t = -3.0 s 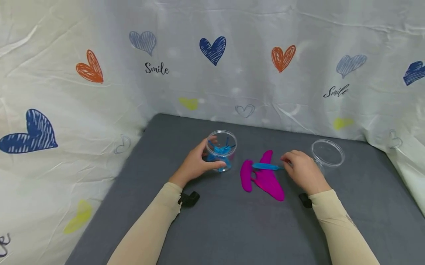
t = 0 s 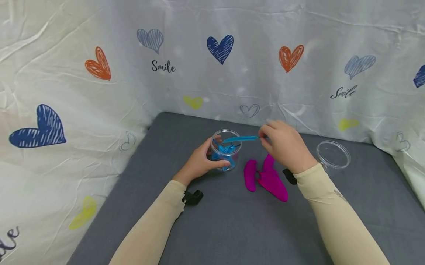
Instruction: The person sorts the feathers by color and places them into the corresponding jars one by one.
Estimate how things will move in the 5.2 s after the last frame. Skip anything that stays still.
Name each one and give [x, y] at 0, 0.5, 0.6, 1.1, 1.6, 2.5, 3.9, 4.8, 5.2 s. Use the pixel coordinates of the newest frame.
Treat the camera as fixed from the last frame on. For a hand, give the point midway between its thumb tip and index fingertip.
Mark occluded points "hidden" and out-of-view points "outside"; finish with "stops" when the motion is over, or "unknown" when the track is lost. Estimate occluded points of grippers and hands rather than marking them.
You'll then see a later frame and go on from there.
blue feather: [240, 138] [229, 144] [229, 145] [221, 146] [225, 148] hidden hidden hidden hidden
curved magenta feather: [250, 175] [250, 175] [250, 175] [250, 175] [250, 175] [250, 175] [249, 182] [284, 154] [315, 142]
clear plastic jar for magenta feathers: [330, 160] [330, 160] [330, 160] [330, 160] [330, 160] [330, 160] [315, 161] [311, 162] [310, 163]
left hand: [212, 148] [212, 148] [212, 148] [210, 147] [212, 148] [219, 136] [248, 160] [276, 135] [299, 121]
right hand: [248, 139] [230, 138] [227, 139] [213, 137] [223, 140] [335, 149] [309, 152] [305, 152] [304, 153]

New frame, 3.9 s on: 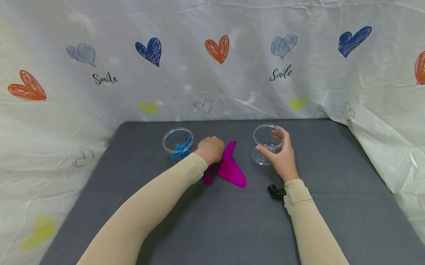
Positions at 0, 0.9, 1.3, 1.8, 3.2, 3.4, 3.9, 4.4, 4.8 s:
curved magenta feather: [209, 175] [230, 143] [251, 126] [264, 128] [254, 140] [253, 142] [253, 150] stops
left hand: [204, 155] [219, 126] [234, 109] [246, 112] [241, 134] [237, 135] [231, 135] [214, 150] [207, 162]

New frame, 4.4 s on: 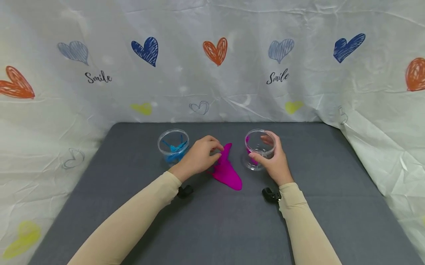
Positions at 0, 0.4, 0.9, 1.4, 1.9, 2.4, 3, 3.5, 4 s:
broad oval magenta feather: [228, 177] [228, 177] [228, 178] [229, 177] [235, 167] [243, 135] [258, 140] [263, 146] [259, 150]
left hand: [210, 152] [203, 165] [203, 166] [203, 166] [204, 160] [212, 137] [233, 135] [245, 140] [245, 140]

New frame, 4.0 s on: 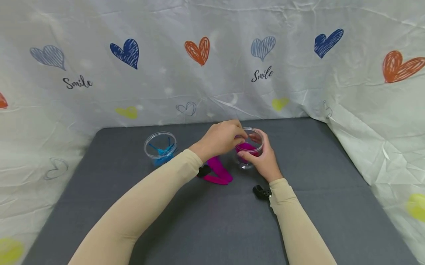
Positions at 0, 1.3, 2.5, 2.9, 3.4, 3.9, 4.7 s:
pointed magenta feather: [214, 160] [213, 154] [218, 134] [225, 140] [235, 139] [246, 143] [247, 147]
left hand: [232, 140] [196, 170] [196, 151] [197, 153] [207, 149] [220, 143] [228, 142]

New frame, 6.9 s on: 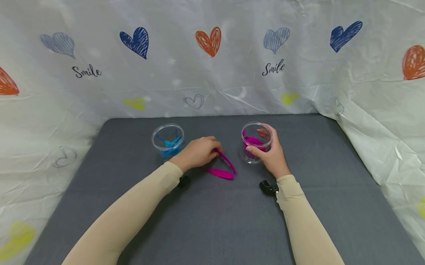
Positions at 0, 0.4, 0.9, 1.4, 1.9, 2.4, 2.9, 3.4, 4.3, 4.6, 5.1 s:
long magenta feather: [228, 162] [231, 152] [242, 129] [252, 130] [256, 138] [254, 142] [254, 142] [254, 142] hidden hidden hidden
left hand: [207, 154] [208, 145] [213, 124] [230, 124] [240, 131] [242, 135] [236, 131] [218, 139] [194, 169] [192, 169] [194, 165]

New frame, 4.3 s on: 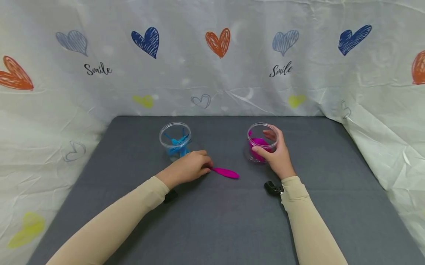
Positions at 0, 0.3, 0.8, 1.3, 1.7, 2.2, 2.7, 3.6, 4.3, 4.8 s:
slim magenta feather: [226, 173] [226, 172] [229, 169] [243, 150] [248, 134] [260, 136] [264, 136] [260, 140] stops
left hand: [199, 168] [198, 168] [200, 164] [207, 145] [216, 133] [232, 131] [240, 130] [236, 132] [213, 152] [201, 168]

